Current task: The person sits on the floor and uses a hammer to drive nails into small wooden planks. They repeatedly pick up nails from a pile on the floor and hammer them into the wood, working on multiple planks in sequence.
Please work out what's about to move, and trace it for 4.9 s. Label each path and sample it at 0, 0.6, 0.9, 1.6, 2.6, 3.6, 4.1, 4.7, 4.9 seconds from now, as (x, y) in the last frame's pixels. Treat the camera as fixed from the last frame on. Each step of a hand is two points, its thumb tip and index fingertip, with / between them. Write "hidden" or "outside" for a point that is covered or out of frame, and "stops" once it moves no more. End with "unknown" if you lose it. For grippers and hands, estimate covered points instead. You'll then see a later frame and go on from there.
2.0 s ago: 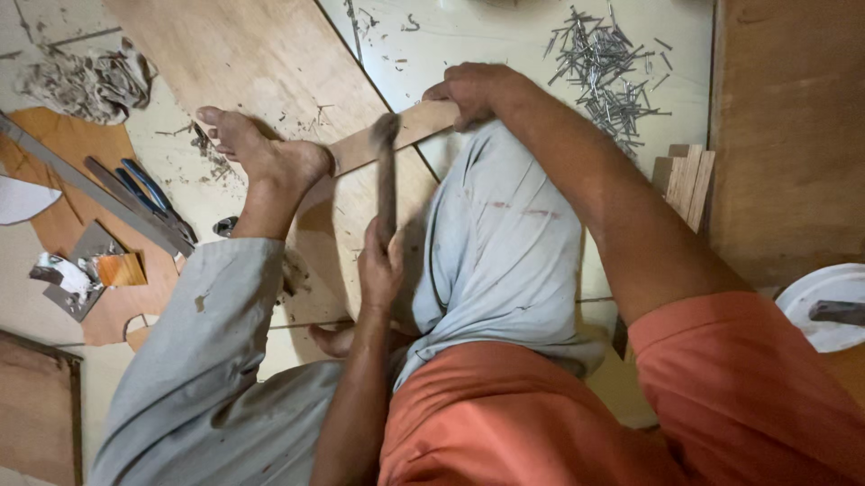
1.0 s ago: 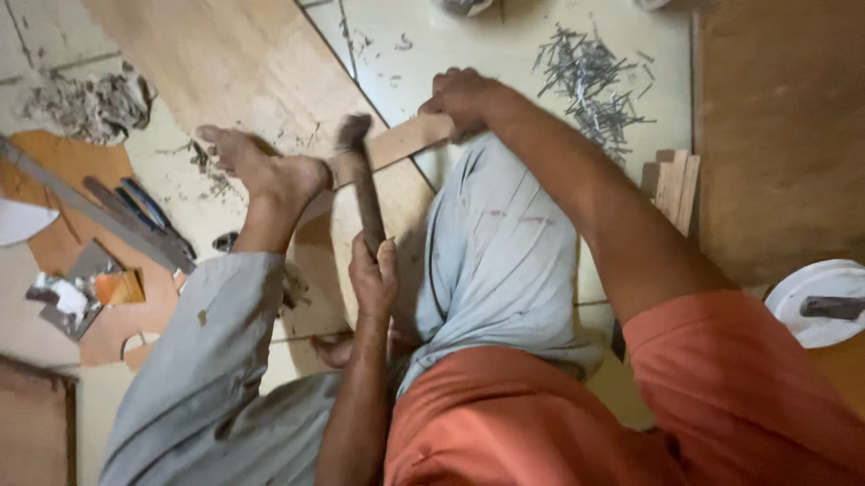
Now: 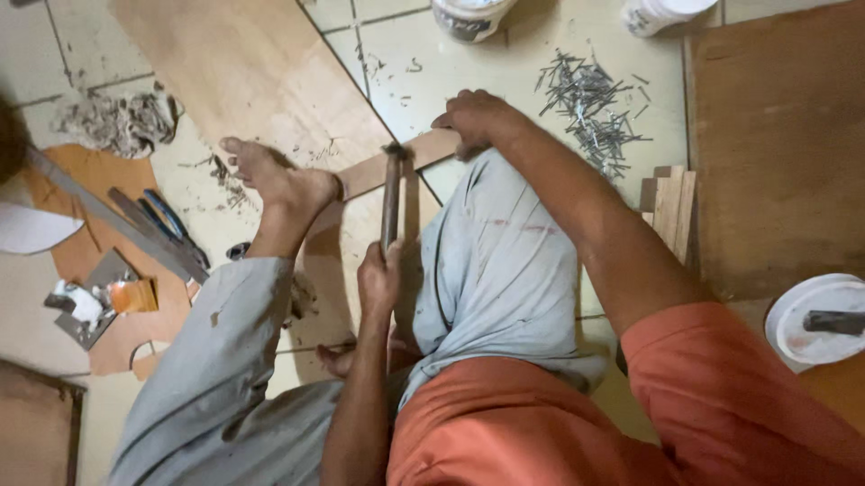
hammer with dark handle: (392, 196) (359, 223) (366, 234) (366, 208) (302, 236) (373, 268) (376, 268) (360, 258) (329, 261)
flat brown wooden plank: (399, 161) (386, 163) (391, 171) (371, 185) (367, 185) (369, 186) (371, 181) (371, 147) (396, 184)
left hand: (397, 241)/(389, 247) (372, 265)/(369, 270) (377, 276)/(373, 281) (373, 262)/(358, 259) (346, 287)/(347, 275) (380, 305)/(390, 324) (390, 311)/(381, 316) (373, 304)/(372, 306) (359, 308)/(359, 315)
right hand: (461, 163)/(429, 130) (431, 121)/(423, 120) (458, 168)/(427, 133) (424, 170)/(408, 152) (424, 175)/(405, 153) (418, 171)/(408, 155) (435, 178)/(409, 146) (375, 178)/(374, 192) (363, 226)/(364, 239)

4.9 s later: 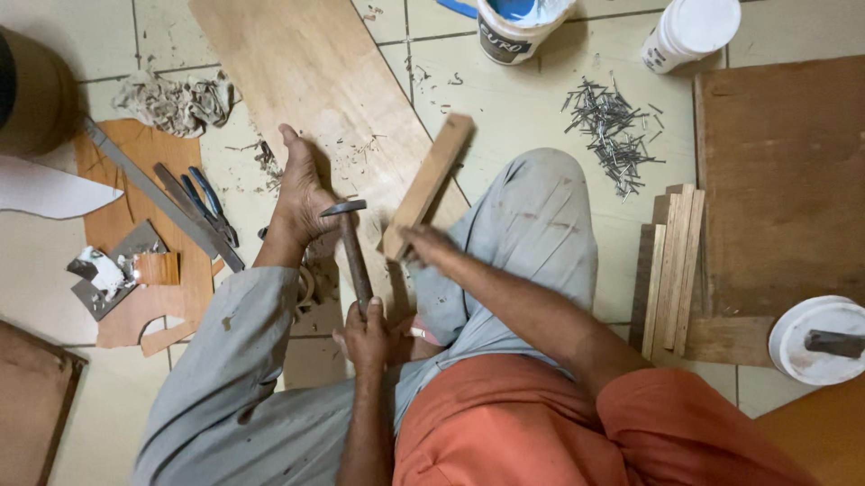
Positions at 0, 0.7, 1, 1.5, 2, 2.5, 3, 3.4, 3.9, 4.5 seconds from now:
hammer with dark handle: (354, 254) (361, 252) (370, 254) (388, 253) (391, 257) (399, 253) (395, 249) (390, 244) (390, 242) (374, 247)
flat brown wooden plank: (427, 186) (421, 202) (413, 199) (400, 195) stops
small metal nail: hidden hidden hidden hidden hidden hidden hidden (572, 116) (474, 108) (446, 138)
left hand: (378, 301)/(375, 310) (384, 302)/(380, 312) (387, 304)/(381, 311) (399, 299)/(396, 310) (401, 301)/(400, 313) (408, 295)/(404, 309) (402, 287)/(397, 299) (396, 283)/(388, 291) (396, 281)/(388, 290) (387, 283)/(380, 293)
right hand: (392, 223)/(389, 237) (405, 212)/(394, 202) (386, 211)/(376, 200) (581, 134)/(582, 130) (582, 135)/(588, 134) (586, 128)/(587, 126) (590, 135)/(591, 138) (561, 119)/(561, 107) (457, 106)/(461, 102) (439, 143)/(444, 137)

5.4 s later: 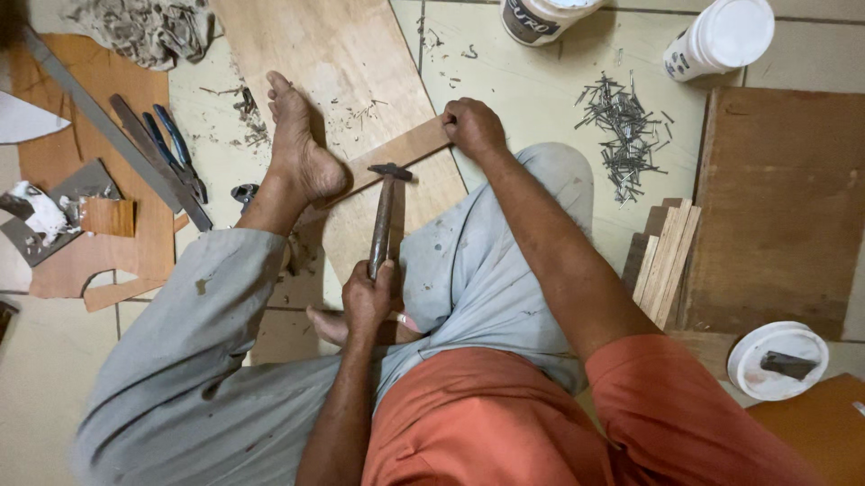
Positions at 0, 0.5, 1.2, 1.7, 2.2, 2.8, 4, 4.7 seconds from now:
hammer with dark handle: (383, 216) (404, 190) (421, 159) (399, 181) (385, 203) (415, 179) (398, 161) (407, 175)
left hand: (388, 263)/(375, 266) (408, 245)/(391, 237) (421, 215)/(406, 193) (403, 231)/(389, 214) (392, 254)/(381, 245) (415, 227)/(402, 212) (399, 236)/(388, 216) (404, 230)/(393, 215)
right hand: (439, 116)/(439, 113) (445, 120)/(434, 82) (443, 119)/(433, 72) (444, 130)/(443, 91) (434, 159)/(419, 111) (436, 144)/(425, 124) (442, 159)/(427, 123) (437, 159)/(428, 124)

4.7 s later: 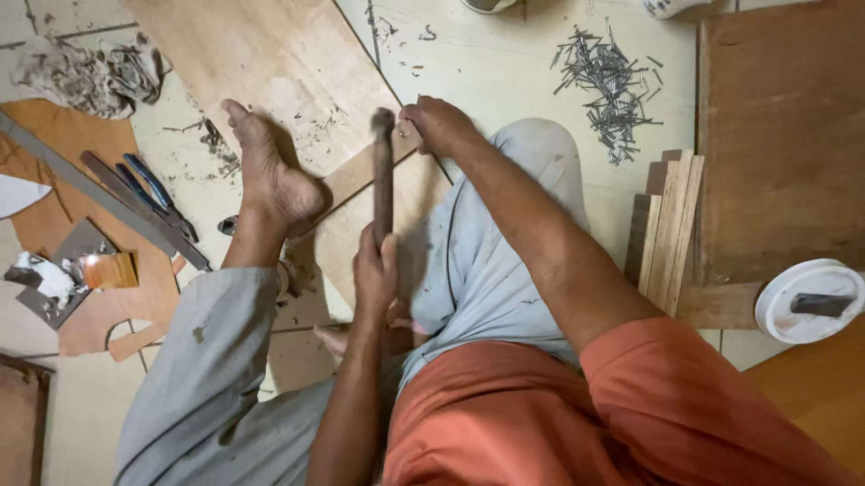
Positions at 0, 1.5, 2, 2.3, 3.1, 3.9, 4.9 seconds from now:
hammer with dark handle: (383, 175) (408, 171) (388, 164) (406, 173) (401, 170) (366, 210) (343, 209)
flat brown wooden plank: (354, 173) (370, 166) (372, 165) (371, 167) (365, 166) (368, 168) (355, 196)
left hand: (390, 234)/(377, 218) (409, 212)/(400, 205) (398, 220)/(393, 215) (407, 217)/(395, 209) (401, 214)/(387, 206) (376, 255)/(373, 258) (361, 250)/(364, 253)
right hand: (413, 151)/(396, 117) (429, 134)/(417, 113) (424, 134)/(413, 109) (429, 142)/(417, 115) (424, 140)/(415, 111) (415, 140)/(407, 108) (412, 138)/(402, 134)

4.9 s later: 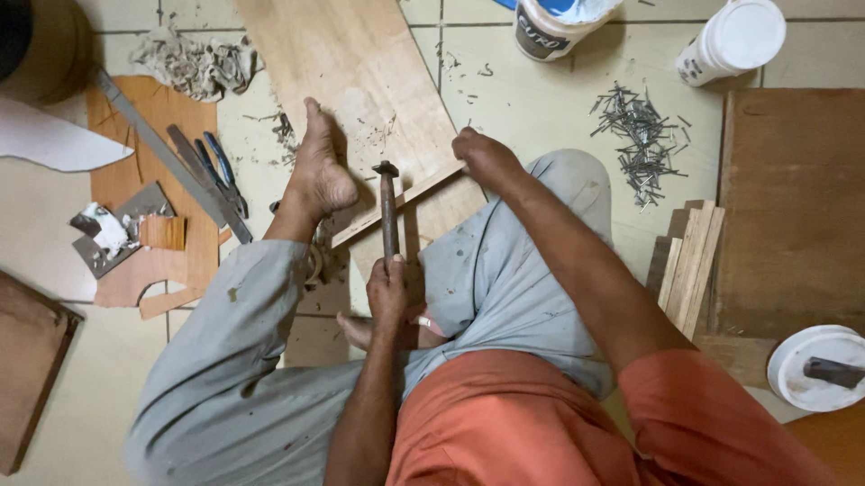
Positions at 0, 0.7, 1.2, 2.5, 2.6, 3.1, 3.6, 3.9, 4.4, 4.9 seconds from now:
hammer with dark handle: (388, 212) (391, 210) (432, 174) (407, 207) (415, 201) (424, 202) (413, 202) (417, 207) (417, 232) (423, 195)
left hand: (397, 251)/(398, 257) (399, 253)/(397, 259) (423, 232)/(408, 225) (421, 240)/(413, 239) (423, 232)/(409, 232) (422, 240)/(412, 241) (420, 242)/(407, 235) (415, 240)/(405, 250) (416, 269)/(414, 279) (423, 250)/(418, 248)
right hand: (461, 158)/(454, 153) (425, 222)/(414, 203) (414, 232)/(410, 212) (460, 169)/(466, 132) (462, 171)/(464, 133) (467, 173)/(469, 138) (468, 167)/(466, 133) (460, 169)/(443, 151) (455, 187)/(441, 162) (472, 179)/(467, 147)

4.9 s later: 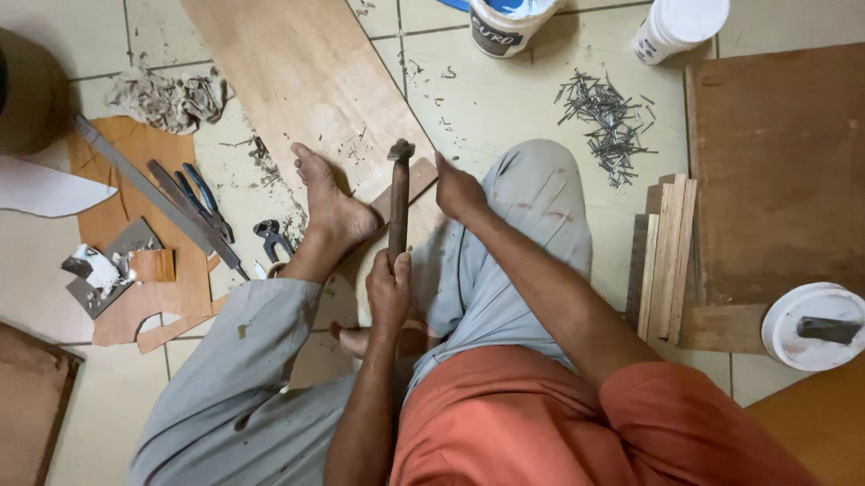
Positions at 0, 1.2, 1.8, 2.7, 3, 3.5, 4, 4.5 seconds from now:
hammer with dark handle: (399, 200) (399, 210) (405, 265) (400, 267) (406, 262) (411, 258) (407, 255) (401, 263)
flat brown wooden plank: (385, 207) (385, 204) (392, 202) (476, 70) stops
pale-edged wooden plank with dark stripes: (683, 259) (683, 259) (683, 259) (683, 259) (677, 257) (684, 255) (505, 92) (476, 89)
left hand: (404, 254)/(400, 253) (401, 250)/(394, 261) (407, 303)/(412, 321) (404, 309)/(410, 325) (410, 304)/(414, 319) (412, 299)/(420, 321) (409, 294)/(417, 312) (401, 301)/(412, 318)
right hand: (446, 180)/(438, 149) (440, 175)/(430, 141) (428, 166)/(427, 165) (604, 223)/(624, 196) (671, 259)/(692, 251) (697, 260)/(699, 262) (507, 87)/(506, 94) (463, 84)/(464, 79)

